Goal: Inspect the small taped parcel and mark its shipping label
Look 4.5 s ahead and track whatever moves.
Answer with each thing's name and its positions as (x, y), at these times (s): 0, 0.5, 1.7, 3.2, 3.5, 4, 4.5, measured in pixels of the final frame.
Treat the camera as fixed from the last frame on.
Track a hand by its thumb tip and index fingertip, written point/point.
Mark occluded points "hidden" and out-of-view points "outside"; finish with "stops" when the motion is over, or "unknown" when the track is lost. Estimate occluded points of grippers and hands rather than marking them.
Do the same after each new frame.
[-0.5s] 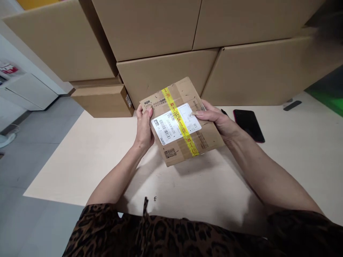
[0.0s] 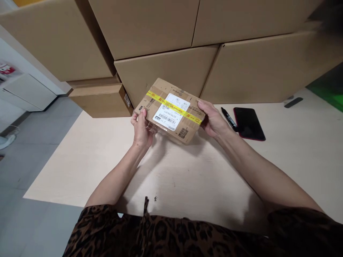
small cardboard parcel with yellow tape: (171, 113) (185, 118) (184, 122) stops
black marker pen: (229, 119) (229, 119) (228, 110) (207, 114) (236, 111) (226, 120) (237, 147)
left hand: (145, 106)/(141, 112) (155, 116)/(154, 123) (162, 142)/(158, 127) (165, 149)/(167, 135) stops
right hand: (194, 101)/(193, 101) (203, 97)/(190, 100) (228, 119)/(228, 112) (190, 108)/(192, 111) (204, 114)/(213, 117) (195, 123)/(203, 130) (233, 140)/(221, 139)

